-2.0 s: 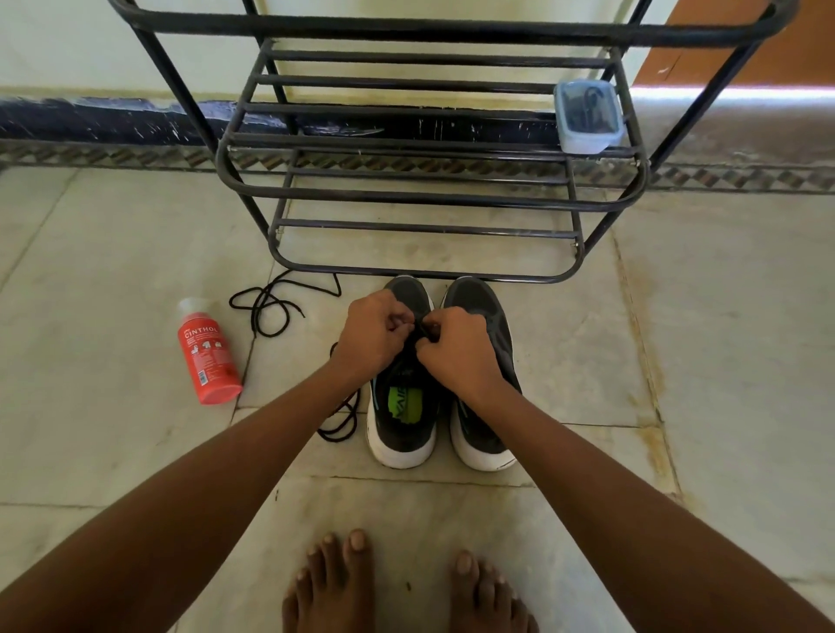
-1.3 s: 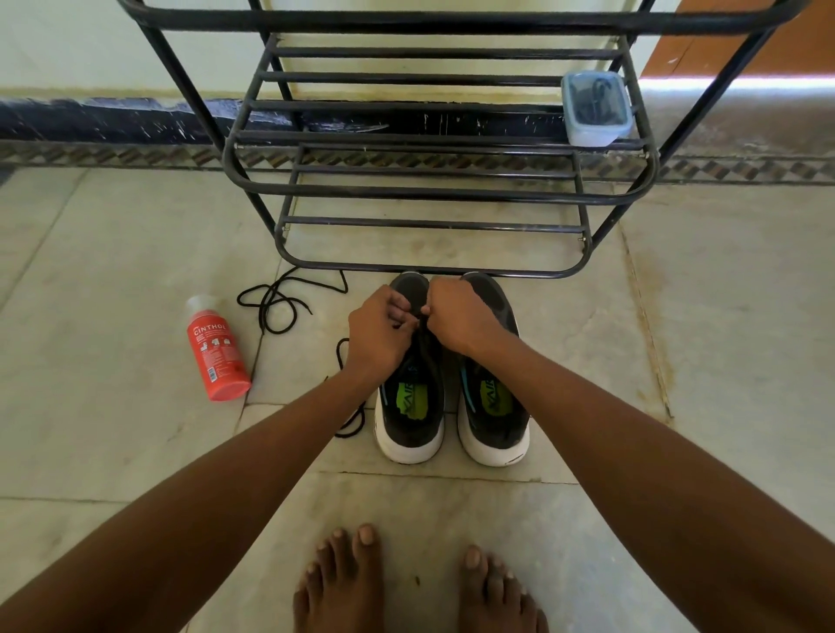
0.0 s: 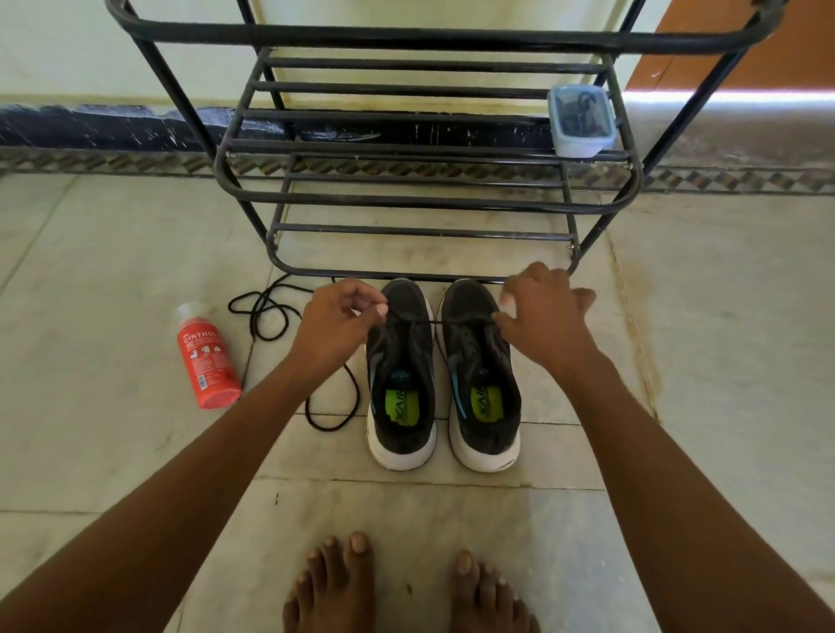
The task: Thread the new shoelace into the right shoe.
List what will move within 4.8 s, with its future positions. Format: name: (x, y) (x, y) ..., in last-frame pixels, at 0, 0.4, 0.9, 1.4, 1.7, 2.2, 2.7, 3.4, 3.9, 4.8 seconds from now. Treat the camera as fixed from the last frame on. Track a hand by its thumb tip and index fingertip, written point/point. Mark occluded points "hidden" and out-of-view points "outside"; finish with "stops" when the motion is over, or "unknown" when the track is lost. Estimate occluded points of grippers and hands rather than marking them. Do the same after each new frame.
black shoelace: (441, 322) (405, 273) (383, 292) (428, 297) (409, 318) (396, 323) (388, 325) (388, 329) (386, 323) (395, 323)
left hand: (382, 307)/(383, 303) (316, 293)/(318, 296) (364, 286)/(366, 279) (390, 307)/(378, 284) (397, 351)/(382, 324) (372, 335)/(381, 322) (371, 334)/(382, 319) (373, 332)/(384, 319) (380, 313)/(377, 324) (387, 313)/(381, 321)
right hand: (504, 314)/(507, 305) (438, 264)/(436, 259) (378, 306)/(376, 281) (424, 275)/(422, 284) (414, 315)/(408, 315) (407, 323)/(400, 327) (400, 330)/(400, 327) (398, 330)/(397, 326) (400, 321)/(396, 318) (395, 355)/(401, 335)

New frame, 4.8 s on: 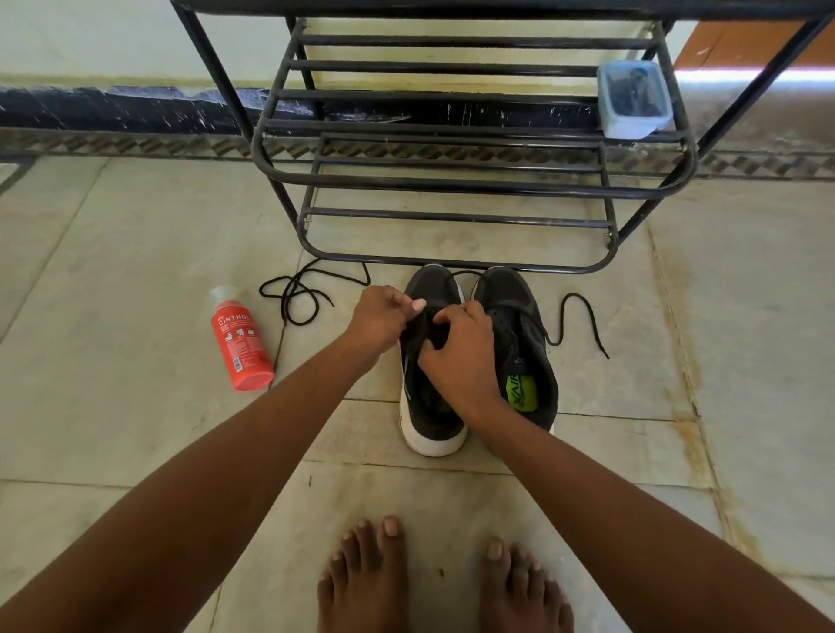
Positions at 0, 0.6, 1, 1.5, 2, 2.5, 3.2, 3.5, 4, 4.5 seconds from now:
black shoelace: (428, 309) (402, 293) (410, 304) (409, 297) (418, 281) (400, 243) (411, 175) (413, 171) (419, 161) (410, 147)
left hand: (420, 299)/(413, 307) (349, 225)/(359, 250) (397, 288)/(385, 299) (395, 250)/(396, 256) (409, 186)/(425, 195) (408, 104)/(403, 158) outside outside outside outside
right hand: (428, 342)/(435, 322) (447, 356)/(448, 323) (446, 355)/(450, 318) (464, 319)/(457, 271) (485, 243)/(486, 253) (580, 127)/(534, 104) outside outside outside outside

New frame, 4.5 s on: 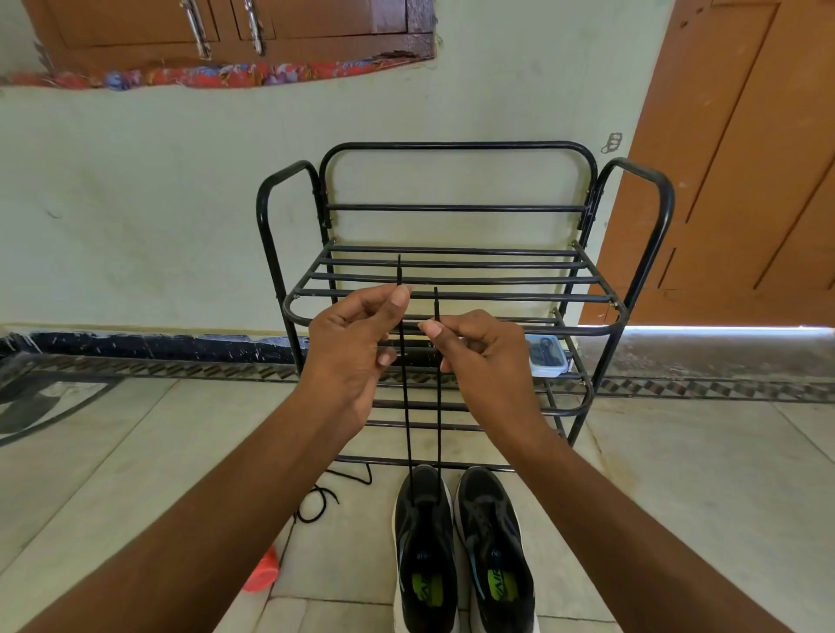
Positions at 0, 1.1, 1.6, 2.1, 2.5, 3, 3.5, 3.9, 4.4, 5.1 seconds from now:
black shoelace: (407, 405) (437, 502) (449, 489) (389, 475) (412, 411) (409, 403) (445, 389) (459, 421) (438, 497) (407, 505)
left hand: (406, 298)/(407, 291) (416, 513)/(419, 489) (417, 515)/(419, 494) (402, 424)/(403, 407) (411, 336)/(411, 338) (415, 325)/(411, 326) (421, 330)/(419, 327) (398, 348)/(405, 350) (397, 503)/(421, 491) (384, 498)/(398, 498)
right hand: (433, 322)/(426, 326) (448, 505)/(439, 506) (464, 477)/(456, 486) (473, 413)/(460, 399) (457, 335)/(457, 333) (449, 280)/(446, 283) (448, 261)/(445, 268) (460, 305)/(454, 320) (443, 489)/(439, 490) (427, 527)/(436, 503)

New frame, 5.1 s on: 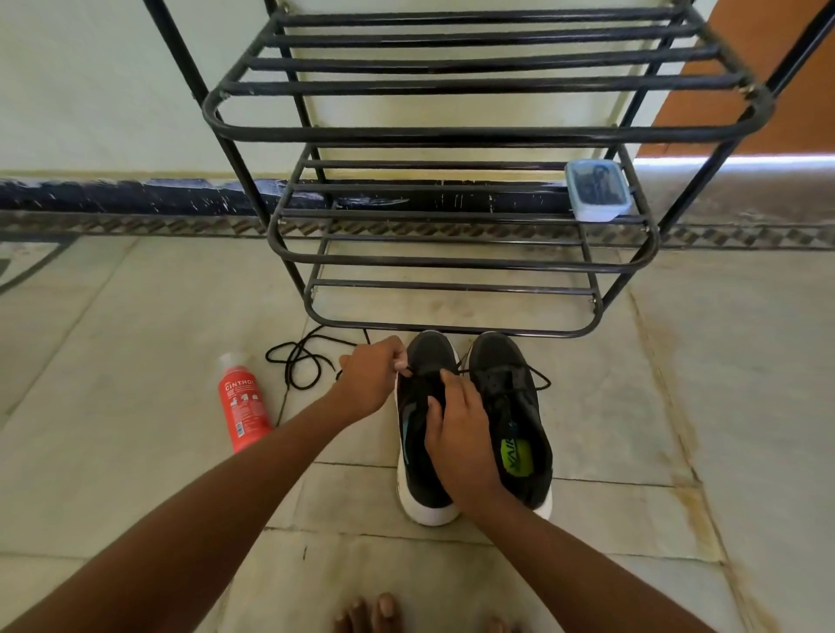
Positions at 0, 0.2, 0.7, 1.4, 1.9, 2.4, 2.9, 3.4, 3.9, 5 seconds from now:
black shoelace: (410, 375) (404, 375) (399, 321) (379, 241) (389, 240) (404, 239) (409, 290) (395, 372) (434, 384) (414, 383)
left hand: (383, 367)/(399, 368) (396, 369)/(401, 374) (387, 223)/(391, 218) outside outside outside (366, 83)/(377, 93) (376, 349)/(375, 351) (420, 399)/(413, 384) (407, 381)/(413, 383)
right hand: (433, 400)/(444, 375) (431, 395)/(444, 369) (480, 253)/(484, 208) (463, 1)/outside outside outside (488, 90)/(489, 92) (462, 319)/(459, 322) (444, 378)/(435, 380) (426, 376)/(422, 376)

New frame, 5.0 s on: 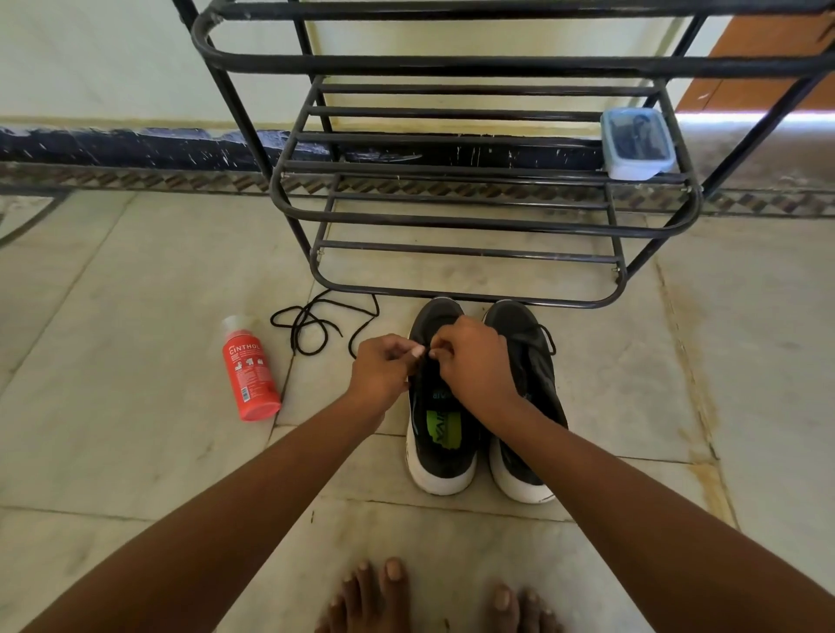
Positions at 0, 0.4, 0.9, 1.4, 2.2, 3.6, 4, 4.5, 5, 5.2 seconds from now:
black shoelace: (425, 352) (403, 348) (384, 350) (400, 397) (402, 388) (407, 379) (427, 342) (454, 348) (450, 343) (448, 342)
left hand: (417, 350)/(424, 352) (369, 306)/(377, 311) (357, 261)/(358, 278) (390, 416)/(379, 372) (387, 325)/(395, 315) (403, 345)/(405, 346) (433, 348)/(432, 350) (444, 347)/(446, 353) stops
right hand: (438, 345)/(434, 345) (441, 391)/(445, 372) (454, 393)/(456, 353) (452, 395)/(462, 349) (450, 370)/(446, 337) (445, 379)/(455, 347) (455, 364)/(458, 368) (472, 360)/(460, 345) (468, 350)/(461, 347) (464, 344)/(461, 347)

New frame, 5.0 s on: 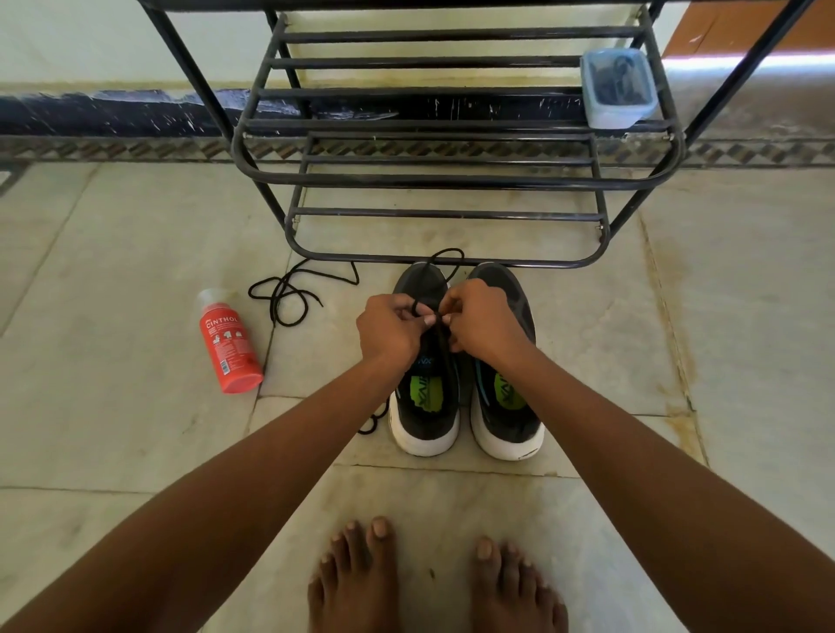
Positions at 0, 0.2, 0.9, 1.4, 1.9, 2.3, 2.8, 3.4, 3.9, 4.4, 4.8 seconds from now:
black shoelace: (431, 308) (429, 307) (433, 293) (442, 307) (446, 311) (445, 296) (420, 283) (455, 276) (419, 319) (406, 323) (407, 323)
left hand: (428, 316)/(429, 316) (425, 317)/(424, 313) (421, 316)/(403, 301) (421, 323)/(398, 308) (421, 323)/(404, 306) (411, 321)/(405, 296) (399, 255)/(408, 256) (427, 364)/(424, 315) (391, 351)/(403, 333) (392, 347)/(404, 328) (389, 328)/(402, 326)
right hand: (449, 314)/(441, 311) (444, 308)/(442, 312) (456, 298)/(450, 290) (461, 283)/(461, 291) (464, 298)/(468, 303) (447, 266)/(456, 280) (493, 285)/(488, 293) (470, 291)/(467, 291) (430, 319)/(434, 316) (418, 315)/(424, 323) (416, 320)/(424, 326)

